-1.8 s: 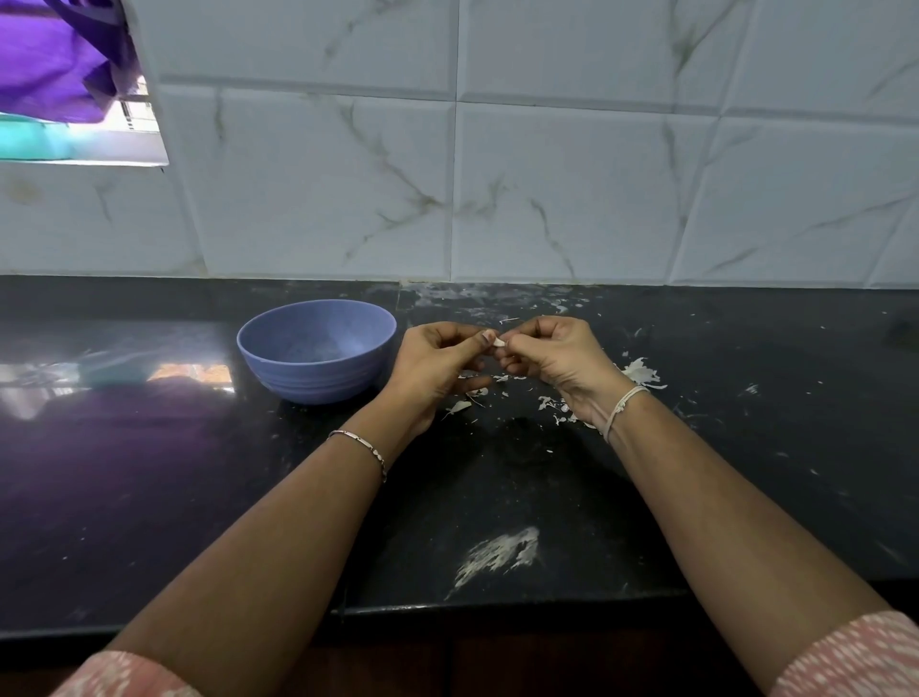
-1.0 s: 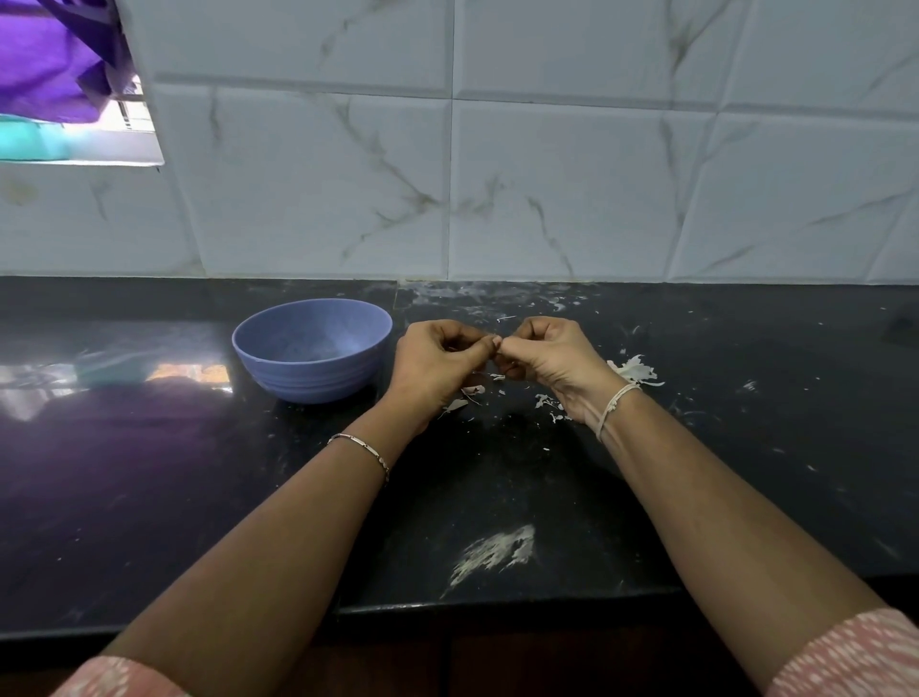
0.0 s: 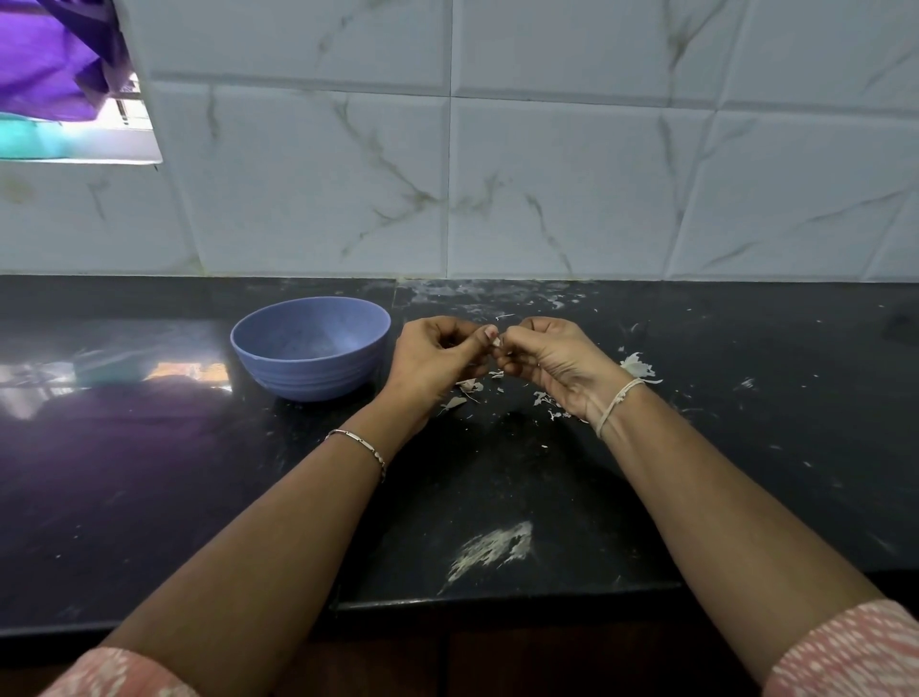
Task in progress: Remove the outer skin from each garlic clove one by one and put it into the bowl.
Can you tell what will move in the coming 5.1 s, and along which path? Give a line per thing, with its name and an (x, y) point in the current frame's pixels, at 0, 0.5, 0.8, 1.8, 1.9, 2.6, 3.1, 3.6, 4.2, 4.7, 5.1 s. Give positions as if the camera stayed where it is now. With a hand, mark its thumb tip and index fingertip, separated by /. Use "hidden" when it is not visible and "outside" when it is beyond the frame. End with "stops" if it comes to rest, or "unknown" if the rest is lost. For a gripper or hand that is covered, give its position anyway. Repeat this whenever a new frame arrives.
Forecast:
small garlic clove: (497, 341) (492, 329) (487, 323) (483, 336) (482, 335) (481, 322) hidden hidden hidden hidden hidden
left hand: (494, 331)/(493, 340) (487, 334)/(491, 327) (480, 328)/(484, 333) (480, 346)/(483, 338) (481, 342)/(483, 339) (479, 324)/(476, 330) (366, 258)/(377, 253) (447, 375)/(448, 372) (472, 337)/(477, 355) (474, 362)/(476, 364) (473, 367)/(472, 350)
right hand: (493, 344)/(511, 341) (494, 332)/(500, 330) (490, 327)/(498, 323) (488, 334)/(495, 335) (489, 337)/(495, 334) (521, 352)/(536, 354) (508, 340)/(503, 330) (471, 375)/(462, 369) (473, 335)/(460, 325) (508, 329)/(492, 315) (496, 341)/(495, 340)

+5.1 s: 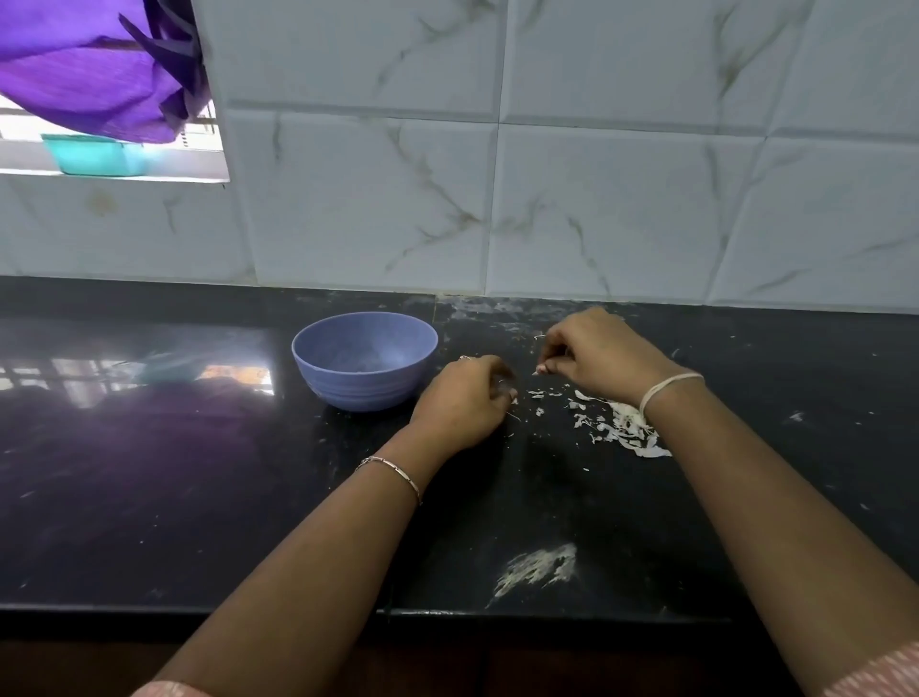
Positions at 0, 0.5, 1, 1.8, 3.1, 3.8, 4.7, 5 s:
small garlic clove: hidden hidden (528, 362) (525, 356) (528, 355) (529, 360) (518, 341) (523, 347)
left hand: (515, 386)/(514, 370) (505, 375)/(498, 344) (527, 361)/(523, 354) (522, 360)/(526, 350) (513, 359)/(530, 351) (527, 362)/(529, 354) (515, 340)/(519, 328) (519, 346)/(525, 332)
right hand: (538, 362)/(538, 362) (544, 369)/(546, 369) (526, 358)/(521, 371) (528, 355)/(527, 355) (531, 355)/(533, 359) (536, 357)/(541, 361) (544, 372)/(548, 378) (564, 375)/(581, 372)

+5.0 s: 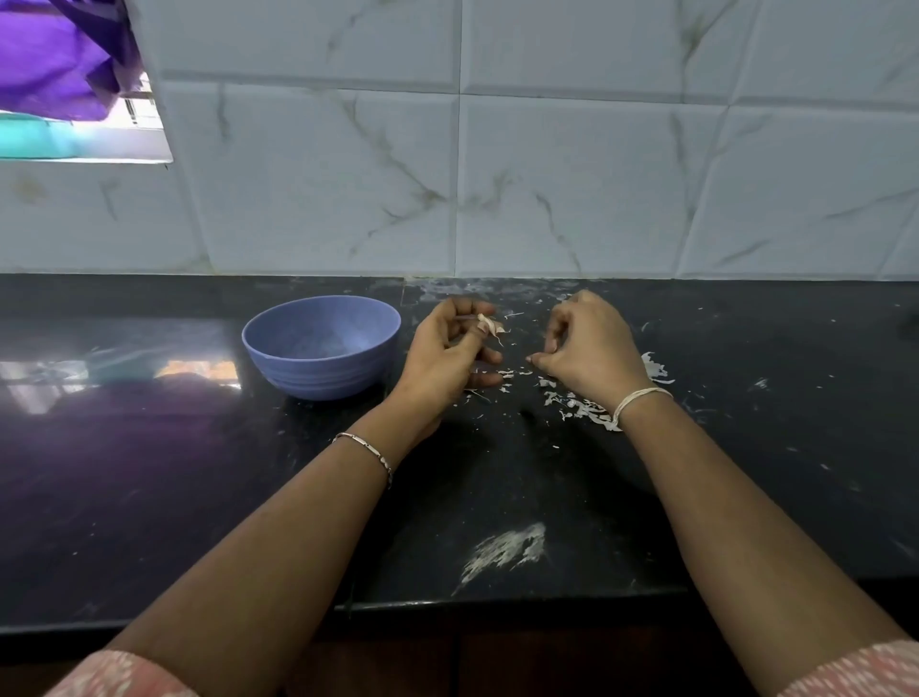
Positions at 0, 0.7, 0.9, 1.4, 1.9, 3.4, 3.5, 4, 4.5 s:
left hand: (485, 324)/(491, 310) (502, 334)/(495, 325) (500, 338)/(499, 330) (496, 332)/(499, 337) (495, 333)/(499, 337) (500, 334)/(495, 334) (496, 332)/(494, 333) (488, 329)/(490, 327) (497, 340)/(498, 327)
right hand: (533, 352)/(550, 348) (501, 323)/(502, 320) (502, 327)/(505, 326) (505, 324)/(512, 324) (505, 333)/(533, 333) (499, 329)/(503, 329) (498, 328)/(501, 329) (506, 343)/(525, 342) (497, 337)/(500, 339)

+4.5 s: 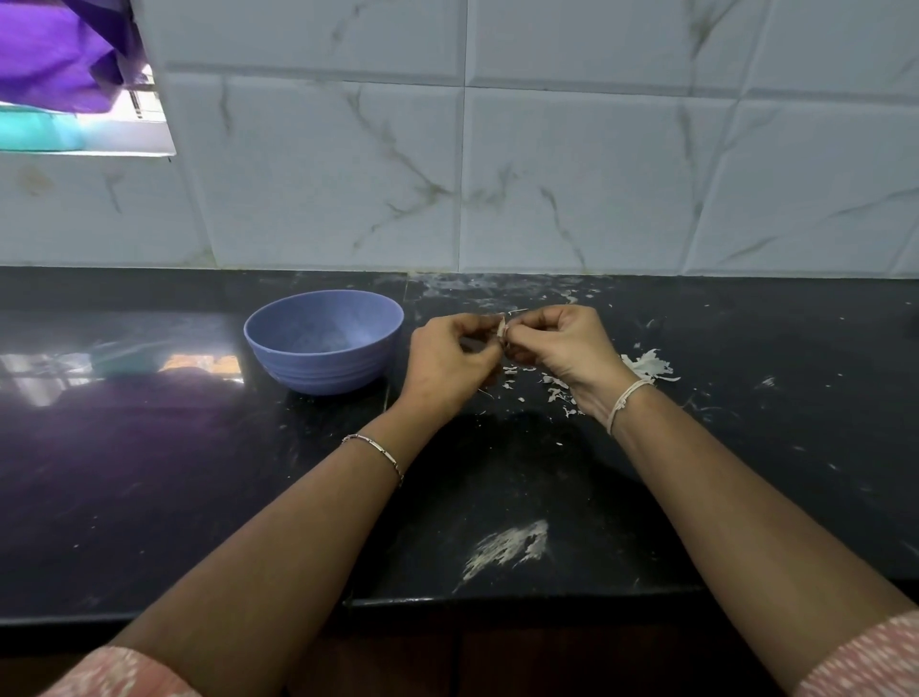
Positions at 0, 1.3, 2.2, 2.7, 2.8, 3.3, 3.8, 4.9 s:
small garlic clove: (501, 329) (493, 333) (494, 336) (496, 339) (496, 341) (501, 355) (503, 346) (501, 341)
left hand: (501, 335)/(502, 322) (484, 329)/(487, 331) (493, 343)/(491, 332) (487, 345)/(495, 338) (485, 344)/(498, 339) (500, 354)/(503, 349) (498, 347)/(500, 334) (506, 346)/(506, 326)
right hand: (500, 333)/(504, 334) (504, 333)/(496, 337) (505, 340)/(498, 338) (559, 346)/(556, 351) (569, 351)/(571, 351) (573, 333)/(573, 335) (503, 344)/(507, 343) (509, 346)/(507, 341)

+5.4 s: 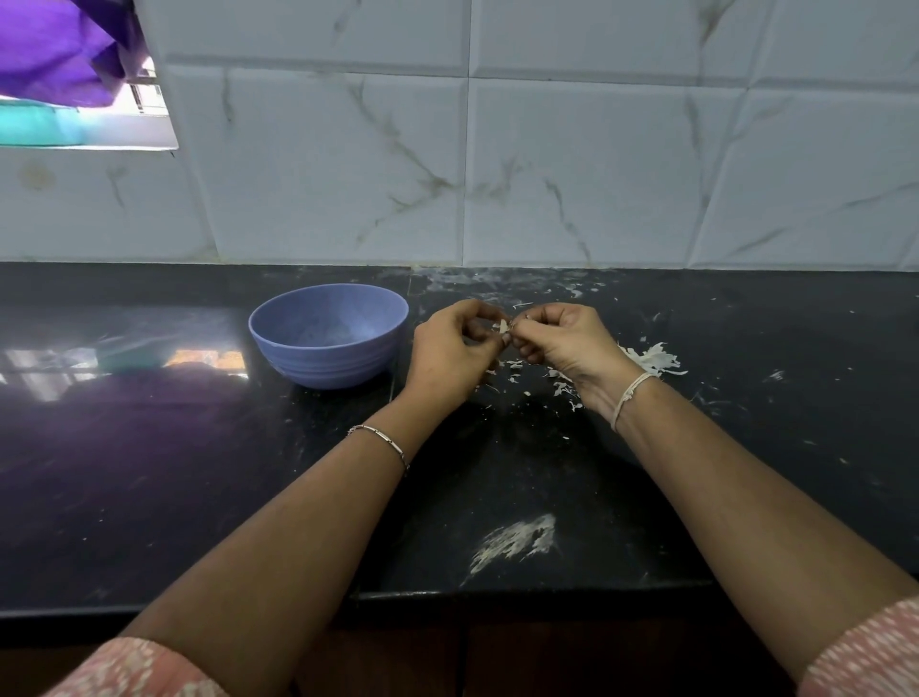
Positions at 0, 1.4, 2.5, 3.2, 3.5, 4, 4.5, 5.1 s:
right hand: (511, 332)/(510, 333) (504, 321)/(503, 321) (588, 340)/(596, 334) (514, 348)/(517, 343) (516, 341)/(516, 338) (510, 338)/(516, 340) (511, 336)/(533, 338) (510, 336)/(535, 336)

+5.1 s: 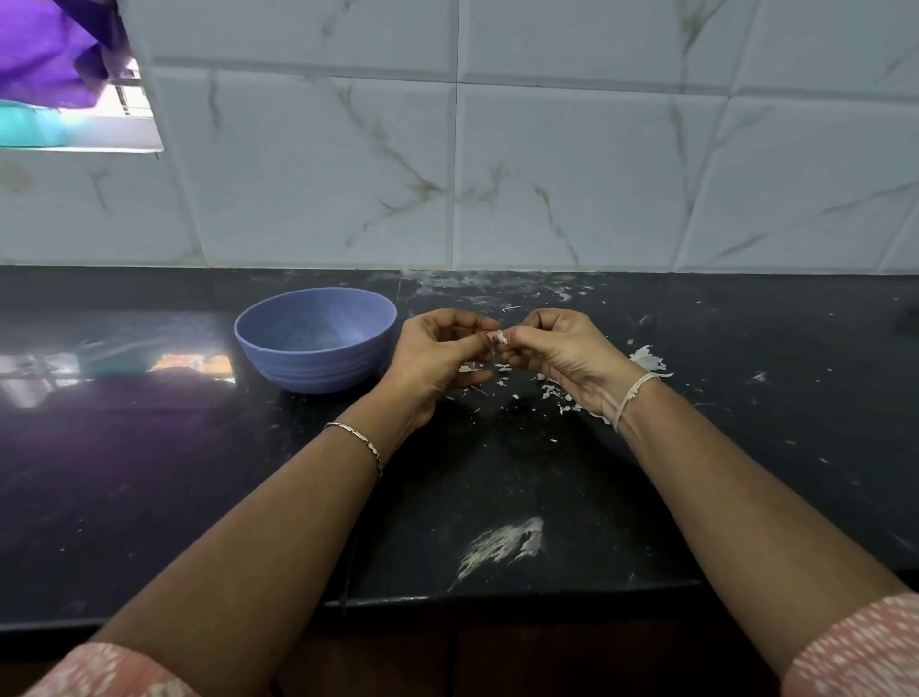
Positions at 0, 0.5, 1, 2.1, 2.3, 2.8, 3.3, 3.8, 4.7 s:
left hand: (499, 338)/(496, 331) (493, 339)/(497, 329) (486, 335)/(484, 323) (368, 243)/(372, 233) (316, 301)/(323, 302) (342, 297)/(346, 293) (442, 364)/(454, 355) (472, 332)/(457, 354) (467, 315)/(476, 311)
right hand: (499, 339)/(523, 339) (497, 338)/(518, 337) (492, 331)/(490, 327) (499, 350)/(510, 344) (555, 333)/(545, 311) (465, 356)/(458, 359) (476, 358)/(473, 357) (486, 350)/(475, 342) (542, 333)/(546, 336)

